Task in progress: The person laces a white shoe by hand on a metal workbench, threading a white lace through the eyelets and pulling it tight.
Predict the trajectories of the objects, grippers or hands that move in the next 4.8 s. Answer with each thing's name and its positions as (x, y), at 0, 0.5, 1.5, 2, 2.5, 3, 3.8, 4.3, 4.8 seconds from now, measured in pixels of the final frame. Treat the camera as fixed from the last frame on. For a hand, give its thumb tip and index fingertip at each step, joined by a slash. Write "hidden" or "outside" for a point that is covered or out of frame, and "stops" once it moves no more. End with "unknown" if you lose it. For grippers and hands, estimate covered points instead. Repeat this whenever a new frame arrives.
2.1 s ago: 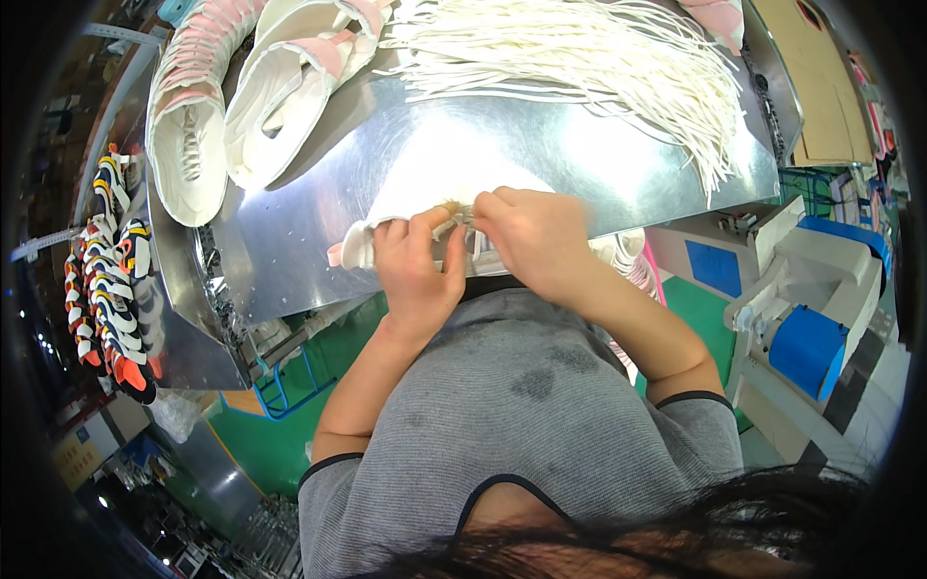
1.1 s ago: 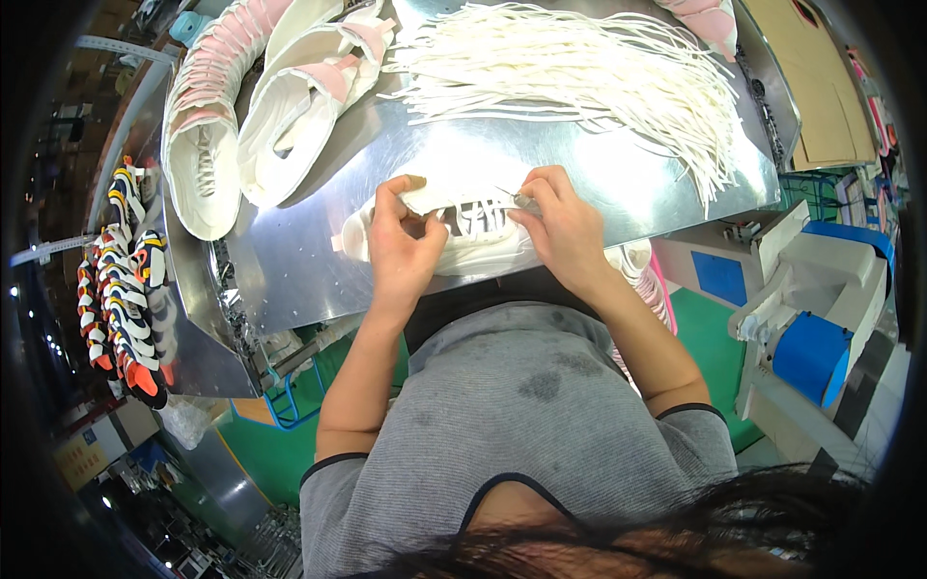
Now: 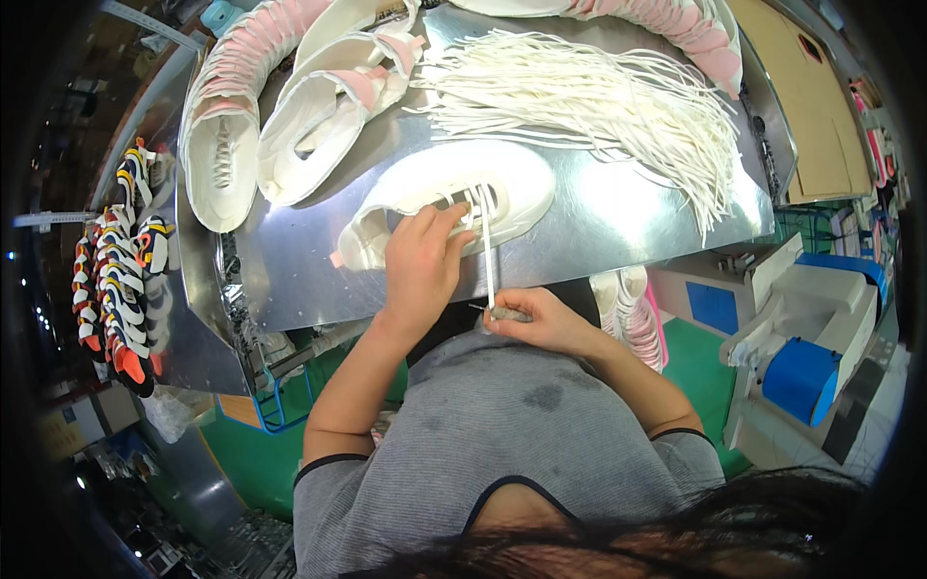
white shoe upper with pink heel tab: (446, 195) (436, 209) (446, 218) (441, 230) (453, 230) (434, 240) (426, 251) (426, 246) (429, 242)
white shoelace: (487, 246) (473, 212) (480, 220) (460, 248) (538, 187) (463, 231) (463, 236) (458, 244) (464, 249)
small metal lacing awl: (504, 313) (504, 185) hidden hidden (749, 31) (478, 195) (488, 215) (469, 224) (462, 227)
left hand: (468, 235)/(459, 219) (471, 239)/(456, 223) (479, 251)/(470, 244) (462, 266)/(461, 263) (465, 272)/(466, 265) (447, 236)/(424, 208) (449, 233)/(429, 219) (445, 237)/(425, 222) (441, 242)/(429, 226)
right hand: (489, 316)/(487, 311) (485, 195)/(489, 190) (489, 241)/(497, 235) (481, 250)/(471, 235) (641, 34)/(627, 14) (458, 213)/(457, 206) (475, 223)/(480, 207) (467, 232)/(477, 226) (471, 234)/(477, 224)

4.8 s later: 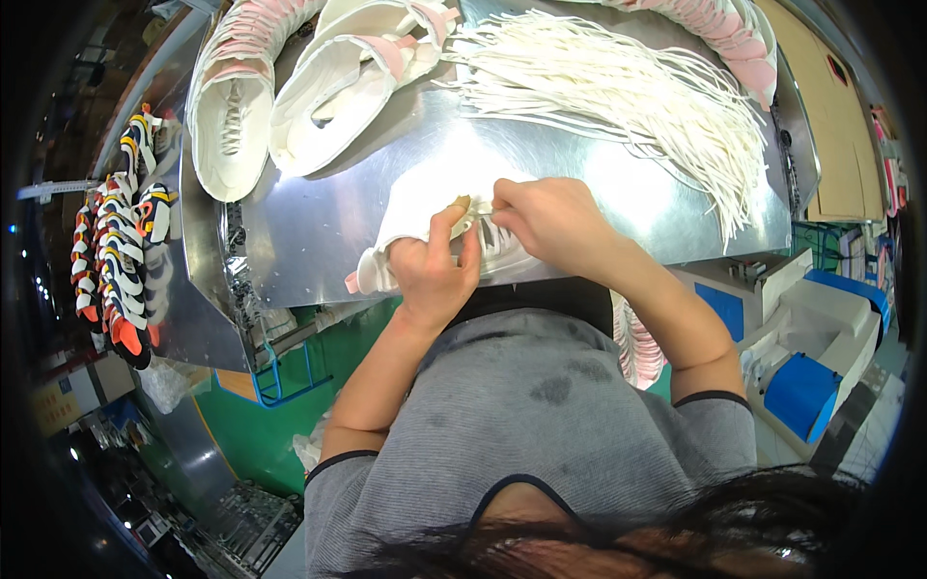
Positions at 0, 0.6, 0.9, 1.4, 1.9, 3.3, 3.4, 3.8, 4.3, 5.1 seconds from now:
white shoe upper with pink heel tab: (456, 224) (454, 236) (463, 231) (473, 242) (472, 230) (490, 211) (488, 213) (480, 215) (474, 218) (491, 235)
white shoelace: (492, 234) (472, 247) (479, 240) (490, 264) (495, 235) (514, 211) (507, 214) (503, 215) (497, 214) (515, 235)
small metal lacing awl: (492, 211) (490, 218) (488, 221) (504, 222) (521, 222) (507, 267) (539, 263) (530, 245) (523, 236) (548, 251)
left hand: (468, 225)/(458, 208) (451, 231)/(454, 211) (442, 232)/(443, 204) (455, 247)/(458, 208) (474, 237)/(451, 201) (475, 198)/(464, 173) (470, 218)/(452, 178) (472, 257)/(464, 230) (482, 245)/(466, 230) (487, 272)/(490, 248)
right hand: (501, 219)/(508, 210) (478, 239)/(484, 226) (493, 230)/(502, 223) (485, 246)/(493, 234) (514, 230)/(510, 207) (500, 286)/(489, 272) (521, 270)/(511, 257) (503, 250)/(504, 251) (509, 241)/(513, 230) (540, 249)/(546, 251)

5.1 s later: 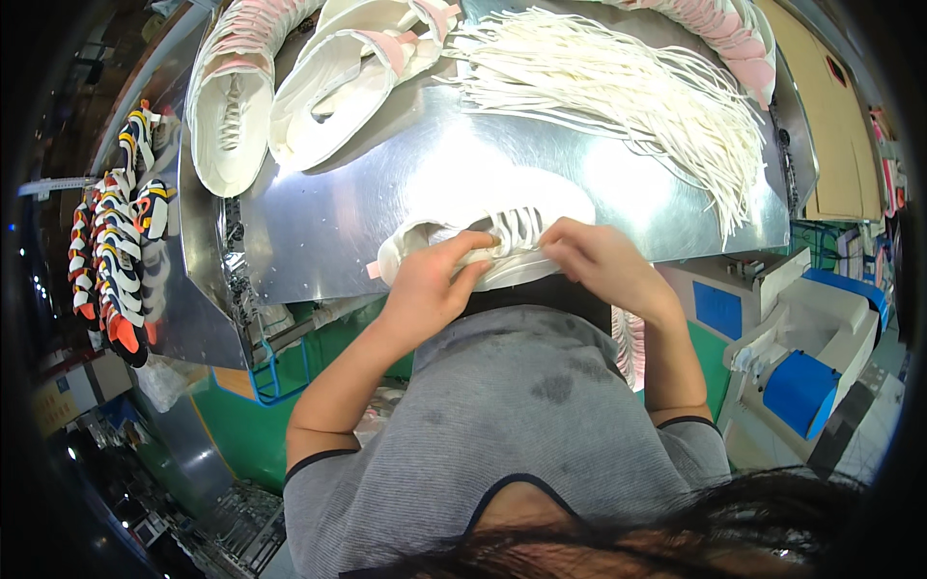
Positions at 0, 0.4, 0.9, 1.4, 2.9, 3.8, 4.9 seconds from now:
white shoe upper with pink heel tab: (490, 229) (484, 252) (481, 254) (483, 262) (231, 127) stops
white shoe upper with pink heel tab: (333, 98) (333, 98) (333, 98) (333, 98) (329, 91) (419, 203) (438, 189)
white shoelace: (514, 229) (514, 249) (511, 251) (509, 256) (226, 120) stops
white shoelace: hidden hidden hidden hidden hidden (624, 200) (485, 199)
small metal lacing awl: (547, 246) (532, 194) (524, 190) (526, 194) (519, 66) hidden (511, 198)
left hand: (485, 267)/(488, 242) (461, 268)/(483, 264) (450, 272)/(463, 272) (454, 279)/(467, 275) (377, 86)/(359, 73) (306, 229)/(296, 205) (463, 187)/(483, 190)
right hand: (539, 244)/(546, 246) (520, 199)/(519, 192) (516, 197)/(519, 190) (515, 199)/(519, 190) (505, 68)/(510, 64) (740, 224)/(738, 195) (482, 200)/(479, 208)

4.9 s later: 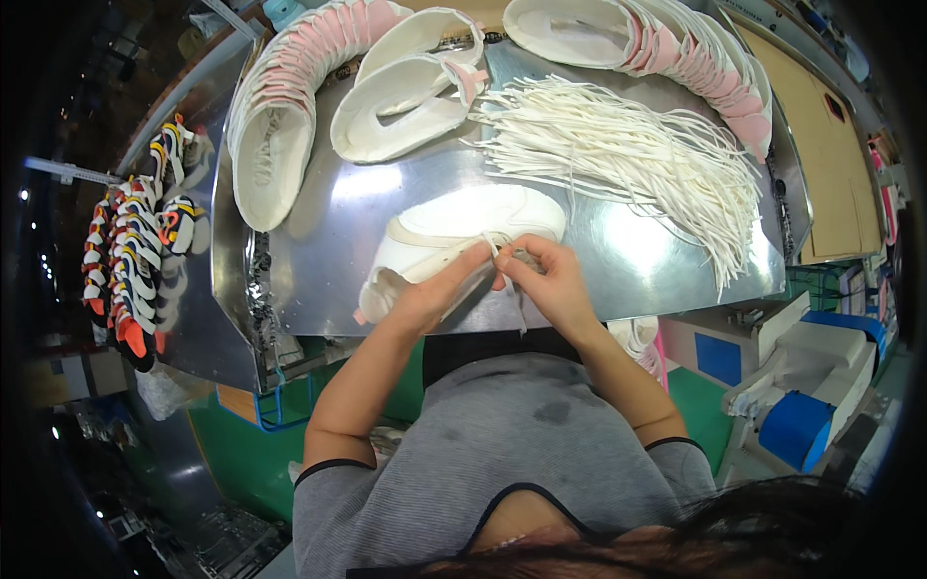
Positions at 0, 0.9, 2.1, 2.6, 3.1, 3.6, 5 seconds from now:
white shoe upper with pink heel tab: (461, 246) (464, 250) (455, 235) (424, 176) (463, 243) (469, 248) (461, 254)
white shoelace: (501, 258) (505, 278) (502, 268) (488, 233) (531, 285) (523, 270) (494, 260)
small metal lacing awl: (524, 258) (530, 264) (565, 212) (529, 342) (538, 252) (541, 224) (513, 304)
left hand: (483, 246)/(500, 250) (485, 259)/(489, 244) (466, 285)/(468, 262) (428, 218)/(422, 194) (472, 279)/(471, 260) (505, 256)/(496, 256) (450, 279)/(457, 266)
right hand: (499, 258)/(496, 265) (519, 263)/(513, 258) (535, 219)/(548, 197) (528, 348)/(531, 345) (515, 259)/(515, 250) (524, 228)/(535, 212) (524, 307)/(541, 287)

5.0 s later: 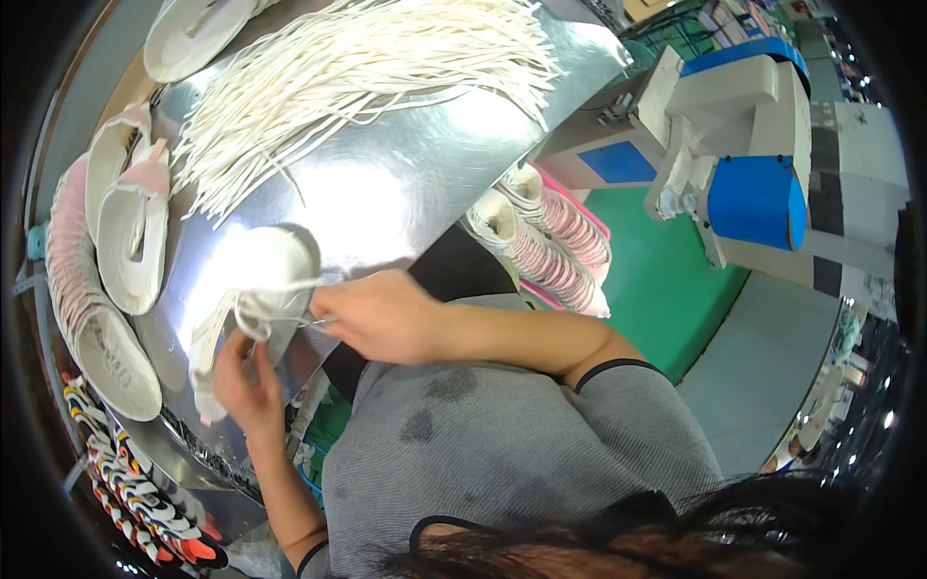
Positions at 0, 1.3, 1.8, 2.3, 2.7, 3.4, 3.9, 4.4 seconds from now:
white shoe upper with pink heel tab: (253, 311) (258, 304) (280, 283) (260, 307) (283, 308) (285, 304) (270, 305) (277, 318)
white shoelace: (268, 301) (238, 329) (286, 338) (317, 275) (332, 294) (320, 299) (326, 296) (270, 312)
small metal lacing awl: (319, 321) (334, 211) (334, 178) (321, 232) (311, 257) (294, 247) (282, 239) (282, 220)
left hand: (263, 340)/(255, 327) (176, 372)/(168, 367) (277, 379)/(267, 383) (267, 333)/(256, 321) (283, 285)/(289, 280) (289, 295)/(286, 282) (291, 293)/(268, 266) (227, 433)/(210, 425)
right hand: (332, 313)/(331, 282) (306, 249)/(329, 222) (336, 190)/(345, 182) (297, 263)/(292, 253) (303, 280)/(294, 239) (311, 285)/(306, 270) (284, 248)/(282, 237) (279, 230)/(280, 213)

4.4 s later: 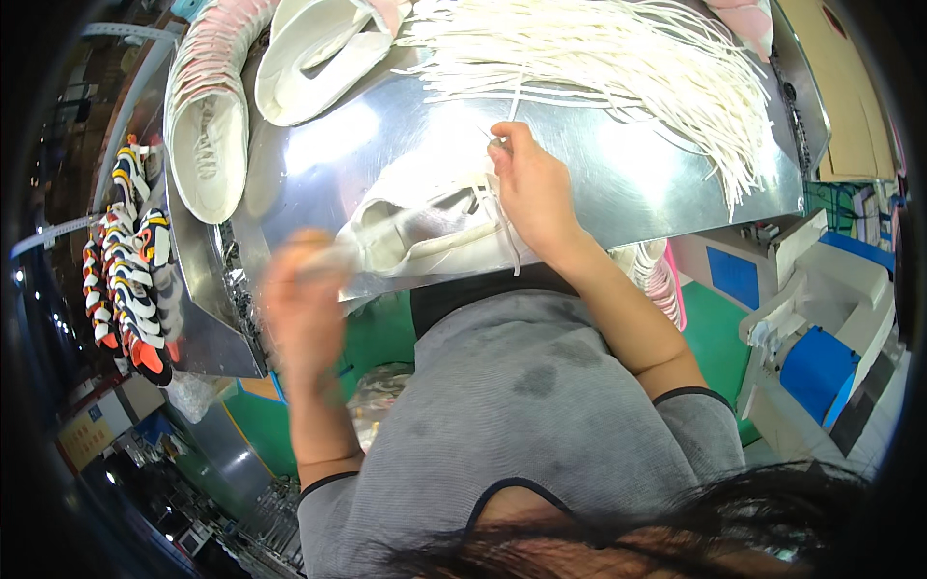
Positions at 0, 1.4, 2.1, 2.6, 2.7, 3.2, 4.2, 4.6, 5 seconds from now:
white shoe upper with pink heel tab: (435, 217) (447, 196) (436, 219) (445, 221) (449, 223) (463, 231) (444, 238) (458, 227) (462, 225)
white shoelace: (471, 210) (481, 195) (465, 239) (481, 252) (480, 256) (484, 236) (481, 248) (488, 241) (495, 234)
small metal lacing awl: (500, 140) (488, 228) (484, 212) (484, 221) (478, 231) (539, 144) (503, 222) (520, 218) (536, 215)
left hand: (333, 289)/(320, 272) (471, 235)/(462, 218) (464, 258)/(460, 253) (467, 272)/(469, 265) (468, 271)/(469, 266) (479, 281)/(469, 252) (462, 233)/(446, 207) (462, 236)/(456, 199) (459, 220)/(451, 192)
right hand: (494, 147)/(499, 134) (494, 231)/(499, 223) (485, 227)/(478, 212) (490, 237)/(480, 221) (487, 244)/(475, 226) (489, 179)/(487, 154) (497, 228)/(508, 215) (475, 230)/(480, 214) (526, 222)/(534, 206)

